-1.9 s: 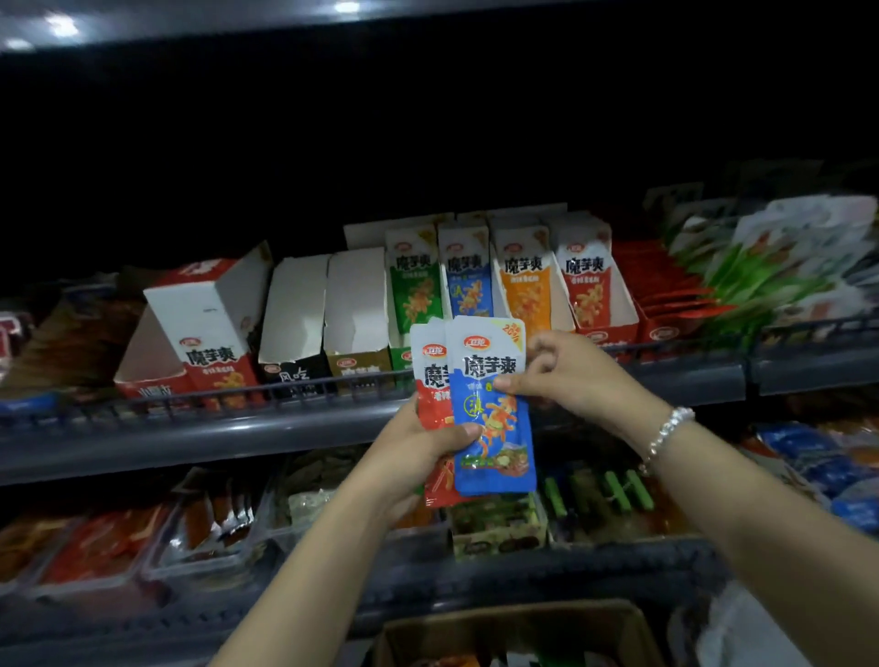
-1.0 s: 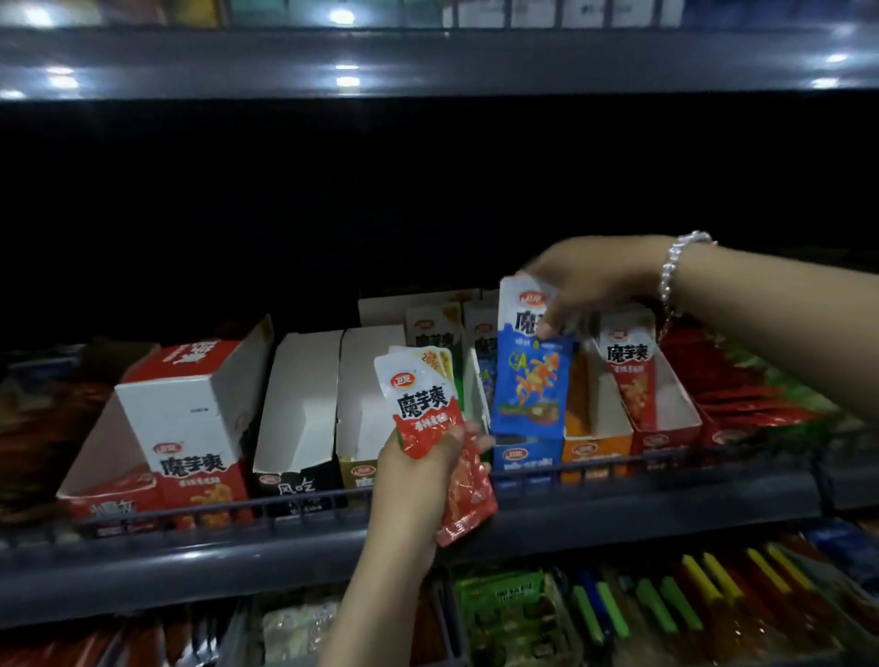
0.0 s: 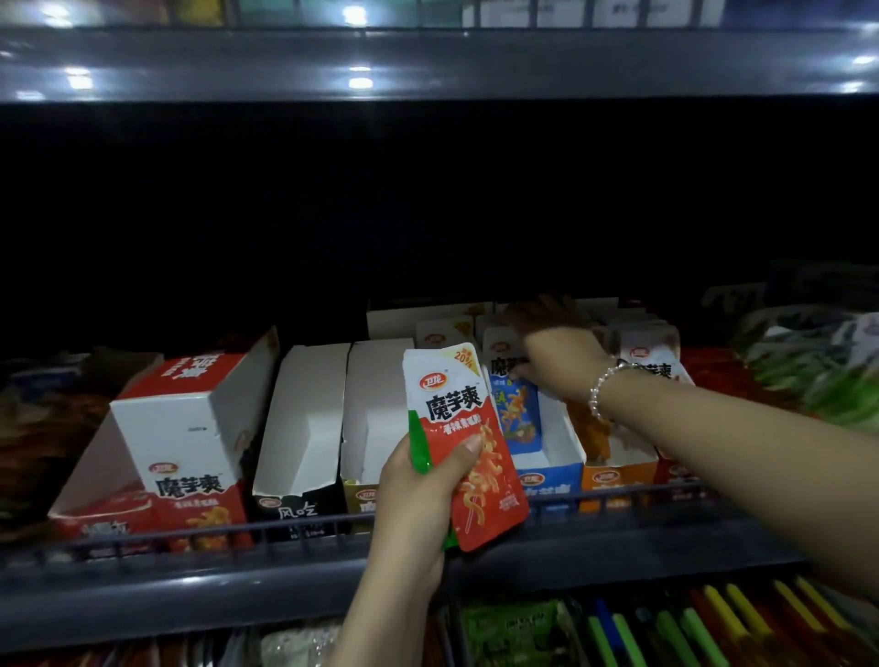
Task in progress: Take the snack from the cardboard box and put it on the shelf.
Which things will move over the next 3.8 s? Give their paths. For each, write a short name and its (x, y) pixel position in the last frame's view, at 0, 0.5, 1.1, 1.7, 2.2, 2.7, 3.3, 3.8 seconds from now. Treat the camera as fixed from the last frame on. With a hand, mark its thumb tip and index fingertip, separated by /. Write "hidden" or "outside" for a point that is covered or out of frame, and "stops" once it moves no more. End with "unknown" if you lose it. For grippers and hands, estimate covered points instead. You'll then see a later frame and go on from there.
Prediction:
red snack packet: (466, 447) (463, 449) (572, 459) (697, 351) (652, 395) stops
green snack packet: (419, 443) (414, 444) (507, 431) (559, 463) (544, 462) (558, 462) (506, 385) (453, 350)
left hand: (483, 439)/(467, 420) (481, 442)/(463, 427) (581, 461)/(554, 433) (577, 440)/(570, 432) (558, 443)/(564, 427) (565, 454)/(578, 443) (483, 429)/(465, 401) (437, 443)/(406, 398)
right hand: (511, 364)/(500, 302) (514, 368)/(507, 305) (571, 439)/(565, 375) (706, 331)/(739, 318) (653, 377)/(661, 340) (634, 349)/(629, 327) (503, 361)/(517, 341) (444, 324)/(449, 290)

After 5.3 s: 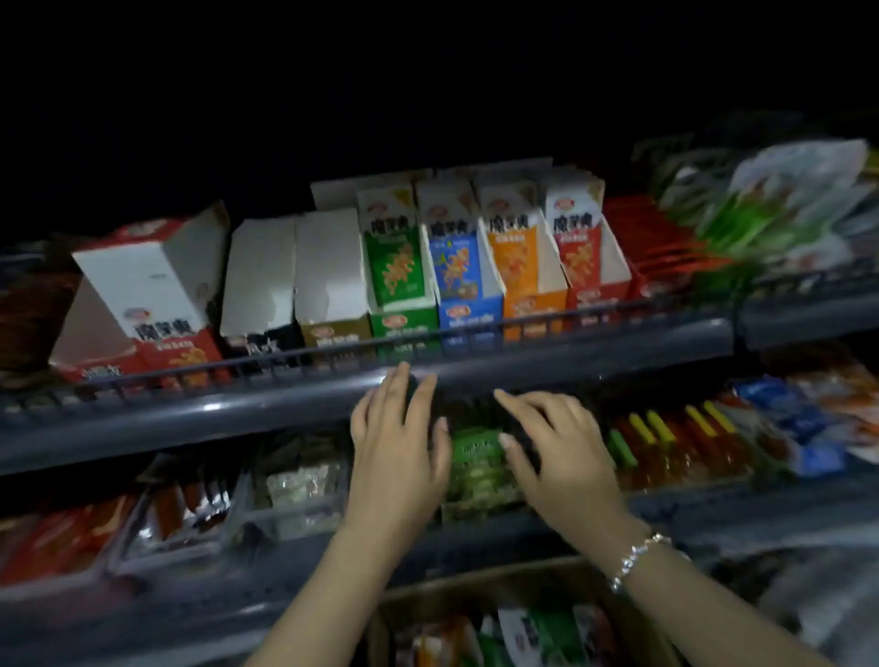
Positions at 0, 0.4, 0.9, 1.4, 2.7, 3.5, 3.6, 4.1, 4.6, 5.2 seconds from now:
pair of green snack packets: hidden hidden (540, 626) (540, 626) (552, 627) (512, 613) (502, 610) (470, 575) (502, 512) (500, 495)
red snack packet: hidden hidden hidden hidden hidden outside outside outside (475, 650) (478, 594)
left hand: (437, 417)/(428, 378) (484, 607)/(477, 564) outside/(472, 655) outside/(461, 633) (561, 660)/(545, 652) (507, 647)/(495, 663) (502, 644)/(474, 659) (460, 612)/(442, 616) (457, 554)/(455, 531) (439, 509)/(422, 491)
right hand: (507, 431)/(500, 391) (535, 627)/(536, 585) outside/(559, 649) outside/(574, 631) outside (514, 664)/(539, 622) (508, 663)/(533, 615) (480, 607)/(479, 526) (501, 547)/(507, 531) (486, 549)/(493, 503)

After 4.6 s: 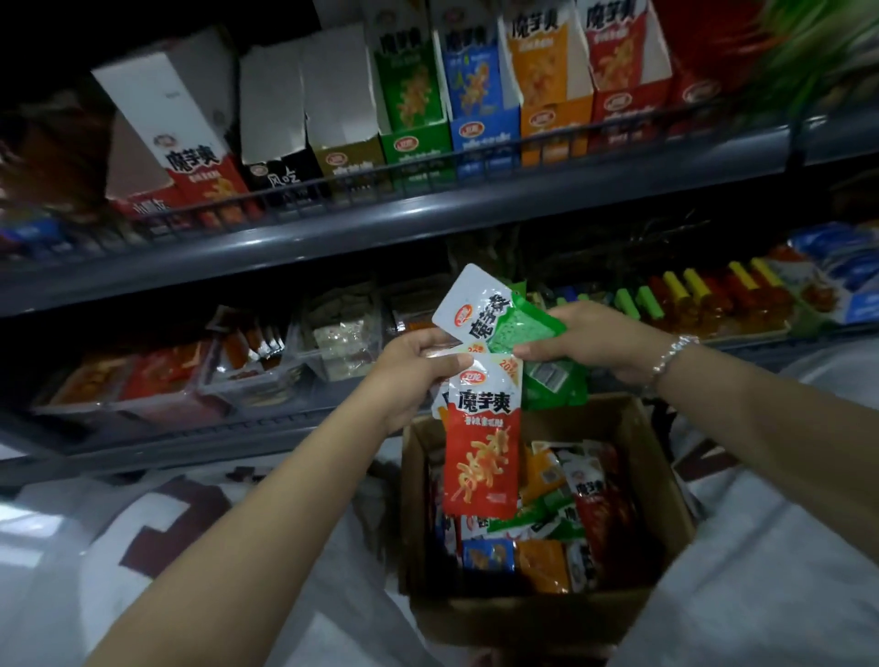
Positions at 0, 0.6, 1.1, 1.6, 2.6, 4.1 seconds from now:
pair of green snack packets: (511, 330) (509, 314) (523, 312) (528, 312) (560, 285) (504, 330)
red snack packet: (482, 435) (486, 394) (487, 391) (487, 383) (499, 363) (438, 349)
orange snack packet: (441, 407) (444, 408) (432, 329) (439, 320) (455, 383) (412, 337)
left hand: (469, 364)/(468, 348) (454, 328)/(440, 317) (457, 311)/(470, 338) (456, 312)/(474, 326) (482, 337)/(484, 336) (457, 301)/(455, 316)
right hand: (508, 357)/(516, 349) (492, 351)/(505, 328) (494, 340)/(507, 320) (496, 339)/(511, 320) (536, 300)/(544, 283) (499, 291)/(500, 298)

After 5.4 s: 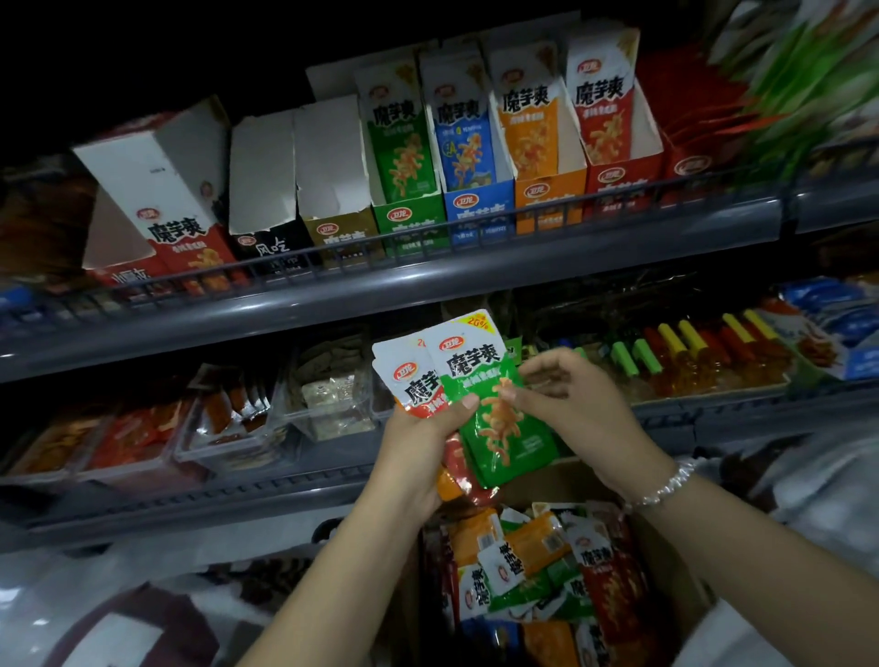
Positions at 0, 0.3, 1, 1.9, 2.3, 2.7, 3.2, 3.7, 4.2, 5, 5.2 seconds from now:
pair of green snack packets: (492, 397) (512, 392) (464, 250) (379, 146) (395, 76) (397, 129) (399, 141) stops
red snack packet: (431, 410) (437, 386) (398, 263) (339, 231) (347, 234) (347, 230) (360, 233) (379, 214) (472, 213) (629, 50) (609, 104)
orange snack packet: (442, 481) (445, 474) hidden hidden hidden (352, 284) (364, 287) (342, 225) (419, 191) (511, 184) (515, 185)
left hand: (481, 405)/(467, 378) (506, 399)/(490, 363) (451, 278)/(438, 238) (351, 189)/(344, 181) (326, 188)/(340, 187) (319, 195)/(348, 187) (331, 194)/(370, 188) (364, 175)/(367, 173) (469, 180)/(447, 169) (508, 150)/(518, 141) (510, 152)/(520, 141)
right hand: (497, 391)/(511, 372) (506, 360)/(507, 346) (460, 228)/(486, 182) (383, 119)/(379, 99) (384, 63)/(403, 22) (390, 115)/(383, 52) (406, 115)/(375, 56) (365, 83)/(367, 79) (460, 169)/(462, 110) (635, 2)/outside (611, 59)/(620, 17)

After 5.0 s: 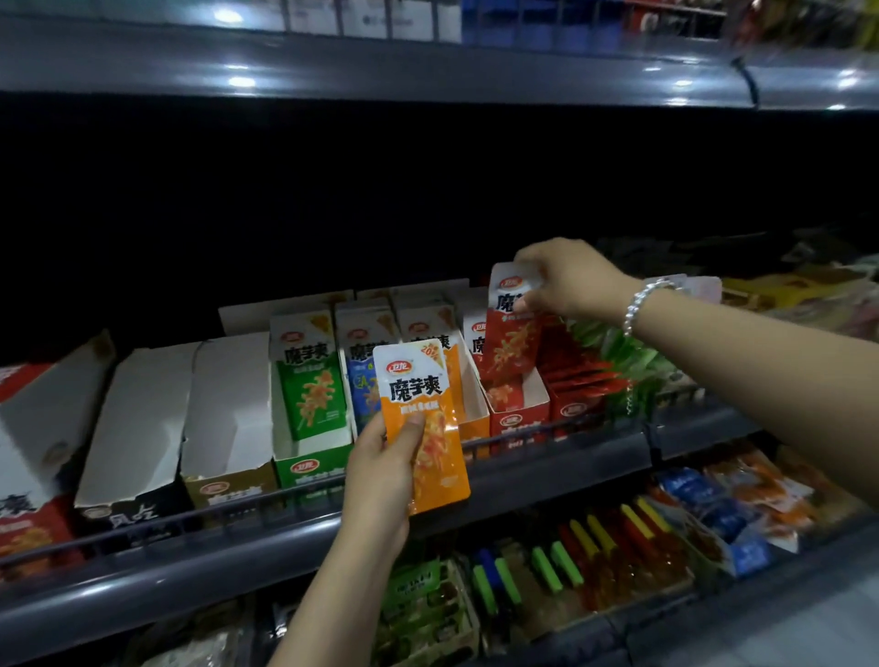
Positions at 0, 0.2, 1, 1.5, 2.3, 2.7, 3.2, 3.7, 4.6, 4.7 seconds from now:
red snack packet: (511, 325) (500, 354) (502, 376) stops
orange snack packet: (422, 426) (426, 426) (447, 423) (457, 310) (432, 365) (436, 372) stops
left hand: (418, 409)/(427, 400) (420, 409)/(428, 400) (445, 415)/(449, 408) (431, 417)/(431, 382) (438, 480)/(432, 428) (415, 552)/(419, 508) outside outside outside outside
right hand: (511, 301)/(515, 273) (498, 328)/(500, 297) (450, 376)/(439, 346) (461, 278)/(477, 270) (441, 338)/(443, 299) (456, 470)/(452, 444) outside outside outside outside

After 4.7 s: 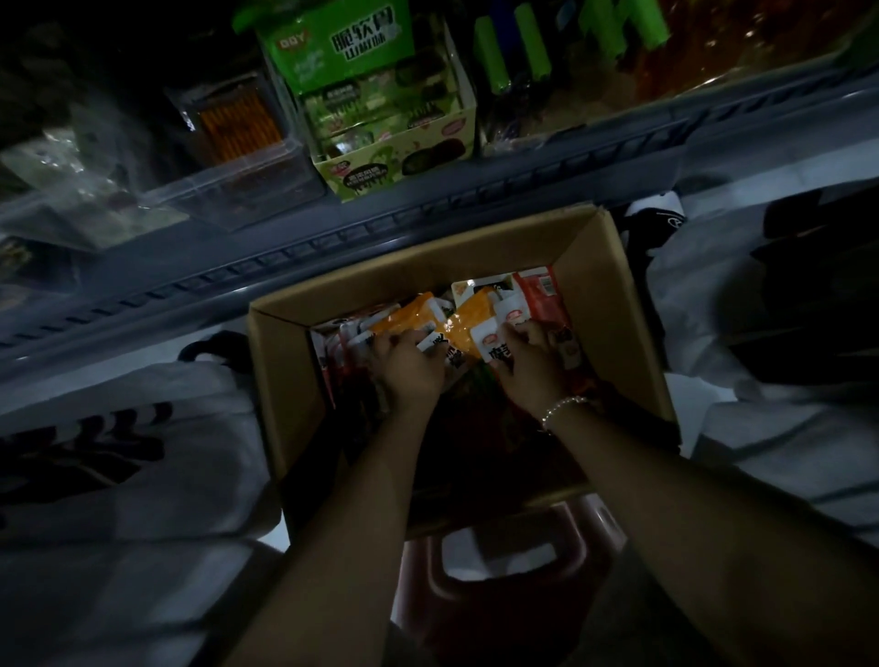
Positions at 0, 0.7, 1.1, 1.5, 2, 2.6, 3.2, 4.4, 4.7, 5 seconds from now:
bunch of red snack packets: (500, 347) (487, 346) (475, 346) (463, 346) (434, 349) (440, 255) (427, 40) outside outside outside
bunch of orange snack packets: (457, 329) (450, 318) (444, 317) (433, 381) (395, 389) (210, 332) (40, 91) (201, 271) (223, 318) (162, 56)
left hand: (441, 342)/(420, 331) (447, 342)/(422, 324) (453, 337)/(439, 335) (455, 347)/(447, 335) (410, 355)/(396, 332) (249, 299)/(264, 268) unknown
right hand: (496, 358)/(502, 318) (495, 366)/(499, 318) (486, 370)/(476, 328) (452, 376)/(469, 305) (440, 372)/(456, 323) (424, 272)/(428, 241) outside outside unknown

